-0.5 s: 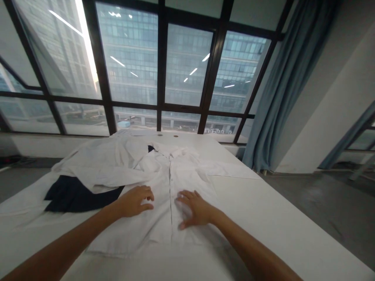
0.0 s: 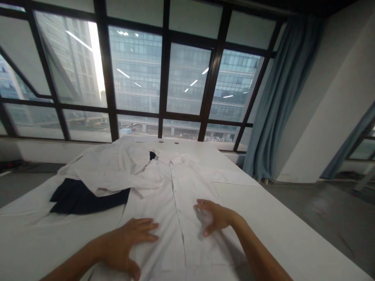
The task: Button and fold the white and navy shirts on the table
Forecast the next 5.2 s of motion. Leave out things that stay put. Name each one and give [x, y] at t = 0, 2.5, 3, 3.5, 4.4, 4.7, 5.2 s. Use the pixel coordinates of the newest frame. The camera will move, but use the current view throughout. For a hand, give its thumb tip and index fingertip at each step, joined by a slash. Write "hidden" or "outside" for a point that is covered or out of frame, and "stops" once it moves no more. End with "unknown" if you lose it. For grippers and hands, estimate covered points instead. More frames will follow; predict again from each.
white button-up shirt: [177, 215] [173, 204] [171, 205] [173, 195] [173, 199] [174, 198] [173, 209]
left hand: [138, 268]/[156, 231] [147, 174]/[140, 177] [142, 177]/[132, 182] [147, 160]/[145, 162] [160, 170]/[154, 164] [159, 169]/[152, 162] [161, 170]/[157, 164]
right hand: [205, 235]/[195, 204] [192, 208]/[194, 204] [194, 209]/[194, 209] [198, 210]/[196, 205] [212, 238]/[201, 218] [214, 232]/[204, 215] [225, 176]/[229, 181]

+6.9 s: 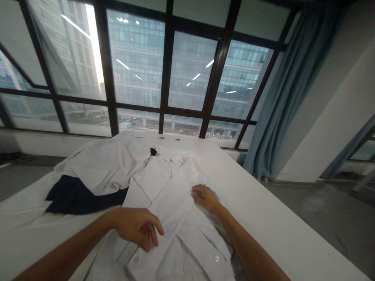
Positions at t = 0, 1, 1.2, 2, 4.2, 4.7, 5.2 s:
white button-up shirt: [170, 212] [171, 201] [171, 200] [171, 197] [169, 192] [167, 189] [169, 188]
left hand: [151, 253]/[164, 238] [155, 188]/[158, 180] [155, 187]/[158, 180] [147, 230]/[142, 232] [158, 150]/[155, 147] [139, 171]/[137, 166] [129, 200]/[121, 199]
right hand: [194, 194]/[191, 192] [204, 177]/[207, 179] [196, 164]/[198, 168] unknown

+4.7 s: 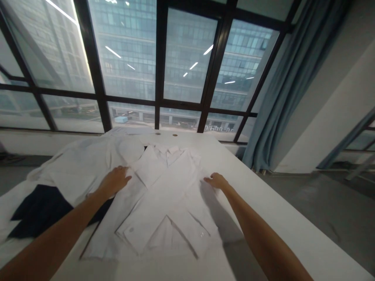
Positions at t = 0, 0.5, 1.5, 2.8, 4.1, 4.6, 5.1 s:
white button-up shirt: [163, 194] [164, 192] [176, 195] [171, 198] [169, 207] [168, 196] [169, 198]
left hand: [130, 176]/[128, 169] [118, 212]/[109, 210] [172, 235]/[166, 232] [166, 233]/[168, 211] [166, 181]/[165, 172] unknown
right hand: [204, 179]/[211, 180] [213, 199]/[217, 198] [218, 211]/[212, 204] [182, 231]/[173, 221] [176, 175]/[176, 166] [173, 162]/[172, 160] [178, 154]/[178, 155]

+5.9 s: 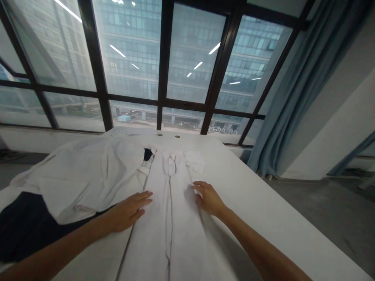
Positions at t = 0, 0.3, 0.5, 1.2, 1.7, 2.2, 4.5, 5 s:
white button-up shirt: [168, 203] [168, 203] [172, 211] [171, 199] [167, 206] [167, 206] hidden [287, 217]
left hand: [147, 205]/[156, 196] [129, 252]/[147, 239] [128, 273]/[149, 261] [143, 188]/[146, 202] [153, 177]/[150, 181] [153, 182]/[148, 175] [151, 211]/[155, 203] [153, 215]/[157, 209]
right hand: [195, 192]/[188, 186] [210, 245]/[192, 231] [215, 263]/[195, 250] [203, 190]/[199, 202] [181, 180]/[185, 183] [185, 182]/[188, 177] unknown

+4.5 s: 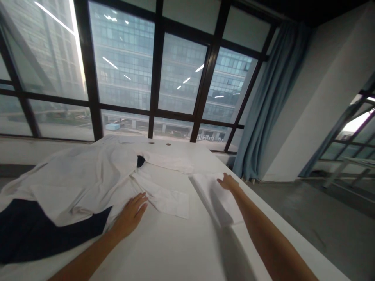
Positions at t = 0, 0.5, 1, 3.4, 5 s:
white button-up shirt: [85, 178] [85, 178] [85, 178] [164, 209] [157, 200]
left hand: [145, 206]/[149, 200] [147, 210]/[150, 206] [148, 210]/[150, 205] [207, 225]/[203, 230] unknown

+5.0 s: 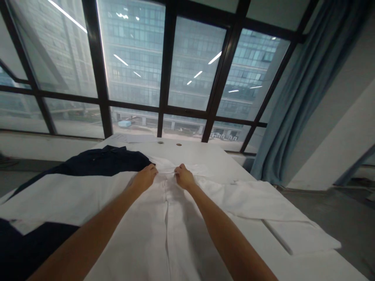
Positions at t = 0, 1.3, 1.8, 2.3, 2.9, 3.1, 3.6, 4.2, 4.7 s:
white button-up shirt: [166, 226] [169, 269] [169, 272] [168, 270] [168, 261] [167, 260] [165, 254] [167, 258] [166, 252]
right hand: [178, 177]/[175, 173] [171, 193]/[169, 194] [175, 192]/[174, 191] [180, 198]/[178, 189] [193, 204]/[195, 203] [188, 195]/[194, 203] [191, 194]/[193, 196] [194, 188]/[194, 183] [196, 188]/[193, 185]

